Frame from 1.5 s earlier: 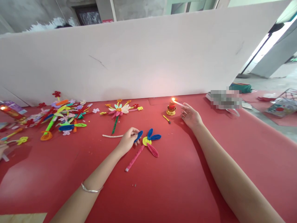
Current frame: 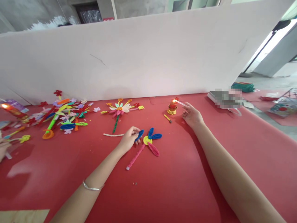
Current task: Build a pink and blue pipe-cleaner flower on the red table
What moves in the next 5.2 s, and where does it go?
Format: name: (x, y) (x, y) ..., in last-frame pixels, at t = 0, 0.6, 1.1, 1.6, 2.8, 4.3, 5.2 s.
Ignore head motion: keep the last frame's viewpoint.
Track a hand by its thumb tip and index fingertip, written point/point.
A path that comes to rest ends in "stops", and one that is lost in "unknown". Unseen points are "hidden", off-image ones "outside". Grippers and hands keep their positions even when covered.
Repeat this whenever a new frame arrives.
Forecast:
translucent hot glue stick: (181, 103) (184, 110) (164, 126) (162, 127) (157, 135) (163, 128) (168, 133)
blue pipe-cleaner petal: (140, 136) (141, 134) (142, 134) (140, 132) (148, 139) (156, 144) (161, 137)
left hand: (140, 134)/(139, 132) (143, 132)/(143, 131) (144, 130)/(143, 135) (145, 132)/(140, 124) (148, 136)/(148, 143) (157, 142)/(157, 150) (153, 142)/(151, 136)
right hand: (186, 107)/(186, 103) (189, 109)/(188, 110) (168, 130)/(165, 126) (165, 129)/(161, 134) (159, 135)/(158, 140) (165, 130)/(166, 133) (161, 134)/(164, 138)

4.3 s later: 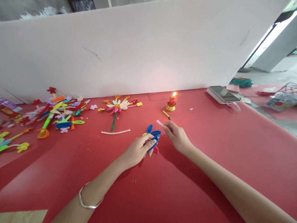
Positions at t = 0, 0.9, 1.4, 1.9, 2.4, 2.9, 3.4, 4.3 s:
translucent hot glue stick: (161, 125) (167, 130) (174, 122) (176, 122) (177, 125) (175, 132) (174, 124) (172, 126)
blue pipe-cleaner petal: (155, 141) (160, 134) (163, 130) (159, 135) (159, 134) (159, 135) (161, 131) (163, 136)
left hand: (156, 140)/(156, 148) (151, 140)/(149, 133) (148, 136)/(146, 137) (150, 136)/(150, 134) (152, 137)/(153, 136) (152, 139)/(153, 137) (151, 136)/(150, 134) (153, 139)/(152, 138)
right hand: (164, 127)/(165, 130) (160, 131)/(163, 135) (165, 127)/(171, 128) (162, 130)/(172, 128) (161, 130)/(174, 131) (162, 132)/(171, 136) (157, 132)/(168, 130) (156, 137)/(169, 132)

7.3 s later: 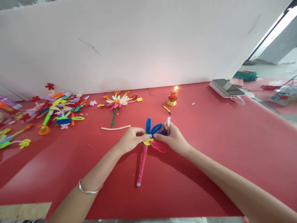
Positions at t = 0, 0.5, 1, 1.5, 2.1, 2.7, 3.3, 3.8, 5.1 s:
translucent hot glue stick: (169, 125) (178, 117) (172, 120) (158, 137) (154, 140) (154, 141) (162, 131) (159, 132) (175, 120)
pipe-cleaner flower with pink stem, yellow center and blue petals: (148, 142) (141, 125) (146, 136) stops
blue pipe-cleaner petal: (161, 133) (151, 126) (158, 139) stops
left hand: (152, 136)/(148, 140) (140, 128)/(141, 126) (146, 135)/(144, 133) (146, 135)/(145, 136) (147, 135)/(145, 137) (147, 135)/(143, 138) (147, 135)/(145, 137) (146, 135)/(150, 135) (126, 121)/(128, 122)
right hand: (154, 134)/(166, 131) (167, 122)/(174, 124) (164, 127)/(167, 126) (157, 139)/(151, 136) (154, 142)/(151, 138) (155, 141)/(151, 138) (160, 135)/(153, 133) (159, 137)/(151, 133) (161, 129)/(174, 125)

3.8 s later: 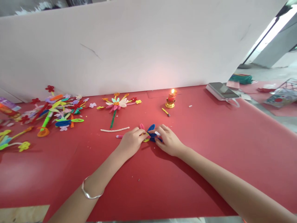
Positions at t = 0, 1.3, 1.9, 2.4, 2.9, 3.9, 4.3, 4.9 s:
translucent hot glue stick: (158, 134) (173, 122) (171, 125) (170, 123) (169, 123) (169, 124) (164, 131) (163, 131)
blue pipe-cleaner petal: (63, 123) (63, 123) (61, 124) (63, 123) (63, 125) (129, 120) (141, 130) hidden
left hand: (145, 137)/(149, 136) (125, 123)/(128, 124) (77, 127)/(66, 122) (73, 127)/(66, 123) (73, 129)/(68, 129) (127, 126)/(134, 128) (147, 135)/(141, 136) (140, 131)/(138, 139)
right hand: (157, 139)/(150, 134) (159, 131)/(172, 127) (159, 128)/(170, 130) (159, 128)/(170, 130) (160, 130)/(169, 129) (161, 126)/(169, 126) (156, 133)/(163, 132) (157, 132)/(163, 132)

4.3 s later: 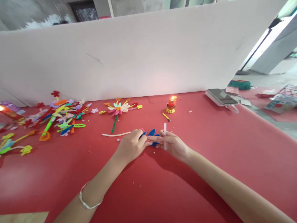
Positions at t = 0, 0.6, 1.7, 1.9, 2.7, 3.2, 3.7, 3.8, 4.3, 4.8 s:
translucent hot glue stick: (165, 136) (165, 136) (164, 137) (164, 136) (167, 131) (162, 136) (169, 128) (171, 127) (171, 122) (180, 107)
left hand: (149, 140)/(143, 141) (142, 136)/(140, 144) (149, 138)/(146, 145) (149, 138)/(148, 145) (149, 135)/(151, 141) (147, 137)/(146, 142) (144, 136)/(146, 139) (145, 137)/(146, 137) (149, 137)/(148, 144) (143, 131)/(143, 139)
right hand: (157, 137)/(164, 137) (159, 137)/(164, 137) (156, 138)/(163, 138) (157, 137)/(164, 137) (158, 136)/(166, 136) (158, 142)/(164, 144) (158, 138)/(168, 134) (158, 137)/(169, 132) (166, 123)/(170, 128) (180, 111)/(180, 116)

